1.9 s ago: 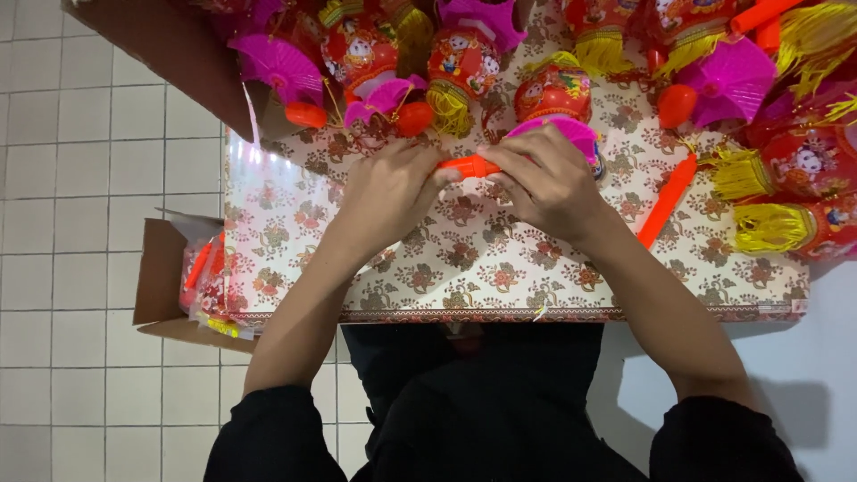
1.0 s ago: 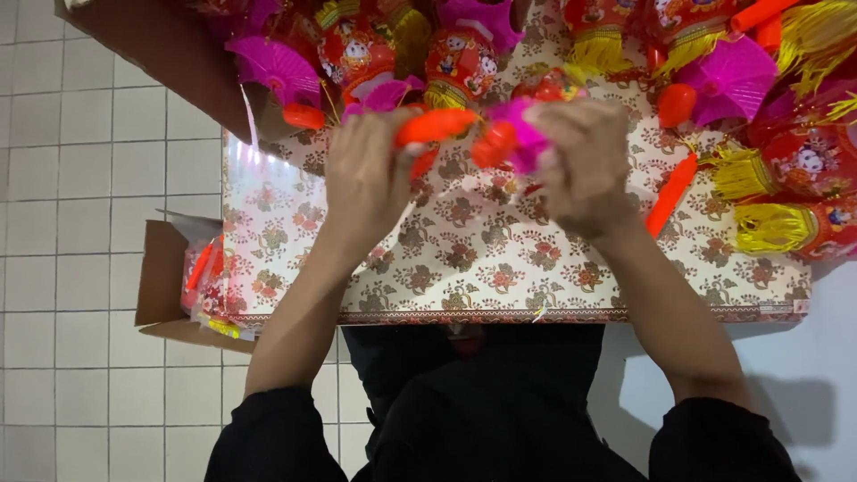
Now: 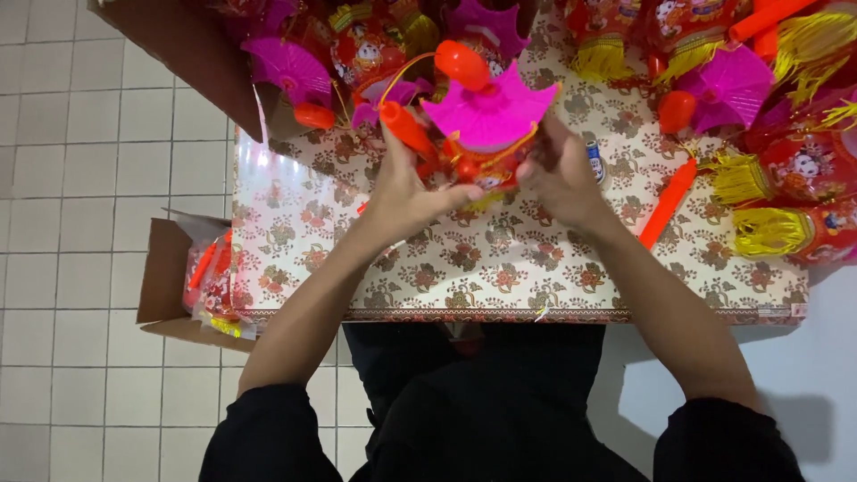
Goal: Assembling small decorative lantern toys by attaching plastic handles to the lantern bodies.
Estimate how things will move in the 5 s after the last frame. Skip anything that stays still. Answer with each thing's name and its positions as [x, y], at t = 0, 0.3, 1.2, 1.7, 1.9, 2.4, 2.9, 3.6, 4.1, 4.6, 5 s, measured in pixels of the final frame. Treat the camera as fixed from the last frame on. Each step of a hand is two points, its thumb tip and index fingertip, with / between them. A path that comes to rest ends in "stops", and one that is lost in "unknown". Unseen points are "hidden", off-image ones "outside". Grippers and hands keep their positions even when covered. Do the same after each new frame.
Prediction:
red lantern with pink roof and yellow tassel: [489, 138] [456, 127] [446, 127] [419, 118] [447, 122] [437, 119] [453, 125] [445, 123] [439, 120] [456, 131] [462, 135]
orange plastic lantern handle: [410, 134] [366, 119] [354, 111] [332, 106] [356, 116] [346, 114] [363, 120] [346, 119] [343, 117] [372, 135] [378, 136]
left hand: [487, 199]/[432, 123] [452, 179]/[403, 111] [419, 164]/[391, 113] [389, 144]/[371, 96] [438, 171]/[395, 104] [426, 169]/[385, 115] [444, 171]/[398, 104] [431, 174]/[393, 113] [425, 173]/[384, 113] [452, 191]/[400, 118] [465, 200]/[413, 121]
right hand: [513, 174]/[501, 114] [503, 166]/[485, 136] [475, 204]/[487, 178] [455, 228]/[456, 228] [471, 211]/[455, 202] [468, 209]/[468, 233] [491, 185]/[487, 190] [488, 196]/[466, 195] [484, 210]/[477, 231] [456, 219]/[456, 233] [449, 218]/[444, 215]

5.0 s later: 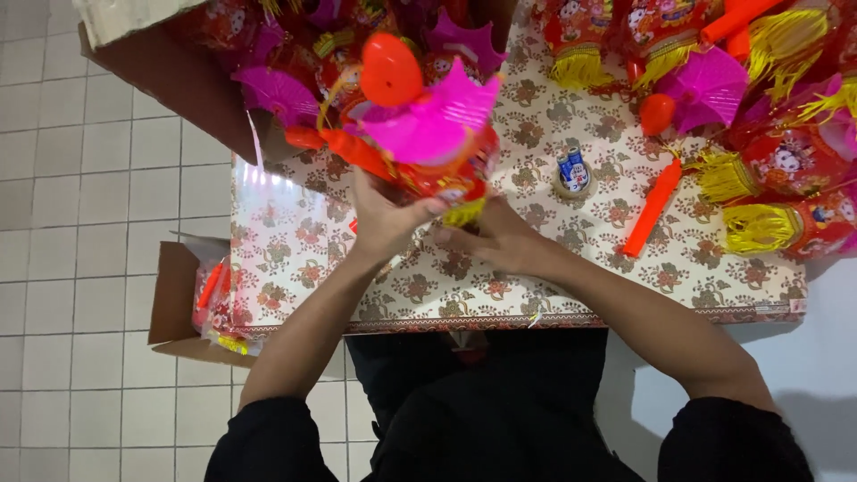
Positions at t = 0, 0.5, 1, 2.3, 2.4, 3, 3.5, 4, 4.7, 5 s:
red lantern with pink roof and yellow tassel: [442, 147] [403, 133] [445, 147] [441, 157] [443, 155] [450, 169] [434, 141] [441, 135] [432, 130] [446, 139]
orange plastic lantern handle: [359, 153] [324, 141] [357, 132] [362, 111] [357, 112] [365, 124] [349, 120] [344, 124] [346, 141] [365, 138]
left hand: [446, 210]/[393, 137] [379, 184]/[356, 136] [421, 193]/[395, 128] [400, 173]/[401, 108] [401, 175]/[400, 107] [409, 185]/[401, 112] [389, 175]/[371, 104] [415, 176]/[386, 107] [428, 173]/[380, 117] [443, 173]/[403, 120]
right hand: [432, 228]/[430, 225] [436, 252]/[447, 249] [464, 220]/[475, 218] [465, 212]/[478, 206] [469, 208]/[479, 213] [462, 230]/[443, 215] [452, 222]/[450, 234] [446, 221]/[446, 242] [449, 215]/[448, 219] [510, 168]/[503, 141]

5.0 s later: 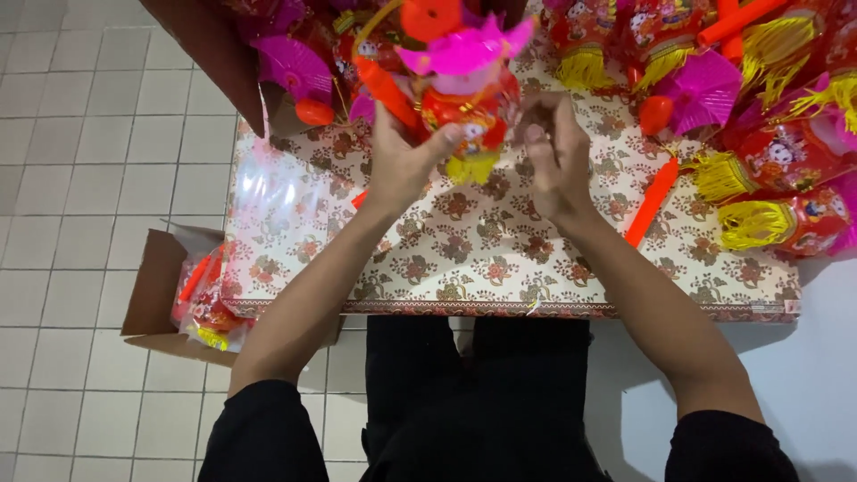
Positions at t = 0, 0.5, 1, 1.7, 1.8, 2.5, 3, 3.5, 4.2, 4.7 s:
red lantern with pink roof and yellow tassel: [466, 100] [530, 108] [542, 107] [539, 109] [538, 112] [510, 117] [477, 87] [458, 80] [469, 97] [473, 94]
orange plastic lantern handle: [387, 94] [421, 94] [420, 85] [435, 96] [438, 94] [430, 124] [397, 112] [380, 103] [392, 101] [388, 101]
left hand: [463, 129]/[423, 85] [446, 110]/[446, 101] [419, 99]/[425, 76] [430, 115]/[453, 117] [433, 114]/[454, 107] [491, 155]/[460, 96] [462, 128]/[429, 97] [436, 111]/[392, 69] [433, 122]/[419, 84] [447, 132]/[412, 78]
right hand: [529, 129]/[521, 108] [542, 121]/[574, 70] [561, 121]/[608, 62] [563, 124]/[615, 71] [557, 127]/[610, 76] [532, 145]/[559, 89] [537, 122]/[530, 111] [506, 145]/[497, 150] [543, 119]/[522, 144] [519, 138]/[516, 144]

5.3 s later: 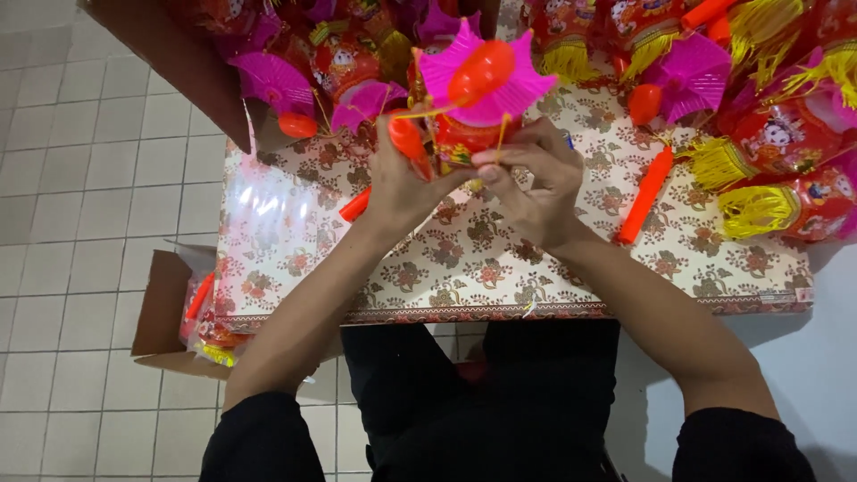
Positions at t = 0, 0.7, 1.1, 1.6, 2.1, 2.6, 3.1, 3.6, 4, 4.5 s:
red lantern with pink roof and yellow tassel: [477, 118] [436, 87] [489, 110] [485, 104] [499, 102] [496, 111] [509, 106] [487, 111] [503, 107] [498, 87]
orange plastic lantern handle: [410, 143] [368, 122] [408, 149] [410, 146] [393, 148] [387, 145] [411, 152] [349, 138] [367, 117] [407, 108]
left hand: [479, 168]/[418, 119] [440, 144]/[379, 117] [476, 183]/[408, 96] [450, 144]/[408, 119] [427, 131]/[406, 97] [429, 125]/[425, 117] [454, 147]/[444, 156] [336, 97]/[343, 81] [358, 90]/[382, 59] [416, 110]/[402, 60]
right hand: [480, 163]/[476, 153] [476, 159]/[476, 151] [480, 148]/[523, 84] [474, 142]/[519, 82] [504, 132]/[531, 75] [516, 128]/[519, 79] [536, 117]/[535, 68] [500, 136]/[511, 76] [550, 116]/[537, 69] [529, 111]/[555, 67]

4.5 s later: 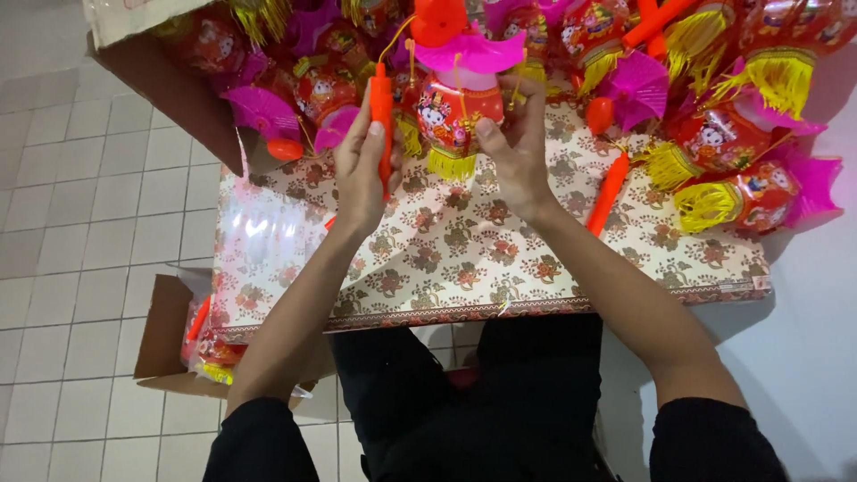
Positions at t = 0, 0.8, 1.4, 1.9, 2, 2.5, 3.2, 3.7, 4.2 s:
red lantern with pink roof and yellow tassel: [458, 104] [453, 105] [640, 70] outside outside outside [833, 45] stops
orange plastic lantern handle: [382, 127] [379, 124] [562, 66] outside [851, 60] [817, 63] [750, 138] stops
red lantern with pink roof and yellow tassel: [403, 90] [403, 90] [403, 90] [403, 90] [403, 90] [403, 90] [403, 90] [403, 90] [469, 82]
left hand: [383, 128]/[370, 86] [387, 143]/[362, 85] [579, 102]/[570, 70] outside [847, 91]/outside [821, 70]/outside [777, 90]/[748, 17] [593, 122]/[590, 121] [419, 117]/[418, 122]
right hand: [478, 123]/[500, 85] [470, 125]/[493, 85] [635, 117]/[690, 58] outside outside outside [838, 125]/outside [606, 142]/[605, 139] [448, 136]/[447, 74]

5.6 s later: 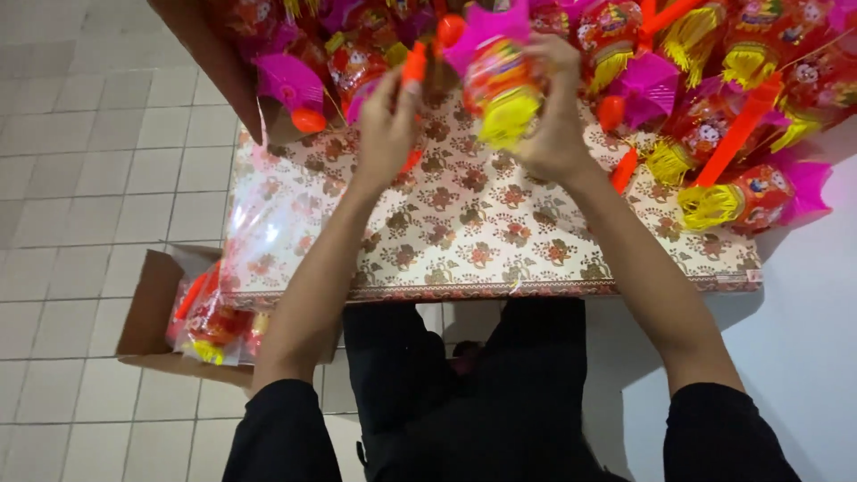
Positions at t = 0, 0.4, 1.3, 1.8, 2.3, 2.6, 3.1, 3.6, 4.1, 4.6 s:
red lantern with pink roof and yellow tassel: [499, 74] [477, 103] [463, 43] stops
orange plastic lantern handle: [412, 78] [428, 88] [481, 113] [485, 126] [487, 127] [483, 120] [486, 121] [486, 127] [483, 133] [484, 135]
left hand: [416, 83]/[422, 62] [442, 94]/[394, 46] [481, 136]/[474, 129] [480, 139]/[475, 110] [472, 136]/[470, 113] [468, 125]/[467, 104] [463, 128]/[465, 107] [466, 134]/[468, 113] [474, 138]/[464, 126] [476, 137]/[460, 136]
right hand: [479, 131]/[531, 48] [506, 135]/[465, 106] [497, 130]/[495, 107] [508, 122]/[503, 123] [496, 131]/[500, 112] [514, 115]/[503, 106] [503, 126]/[501, 109] [500, 138]/[500, 115] [494, 143]/[498, 122] [494, 146]/[492, 122]

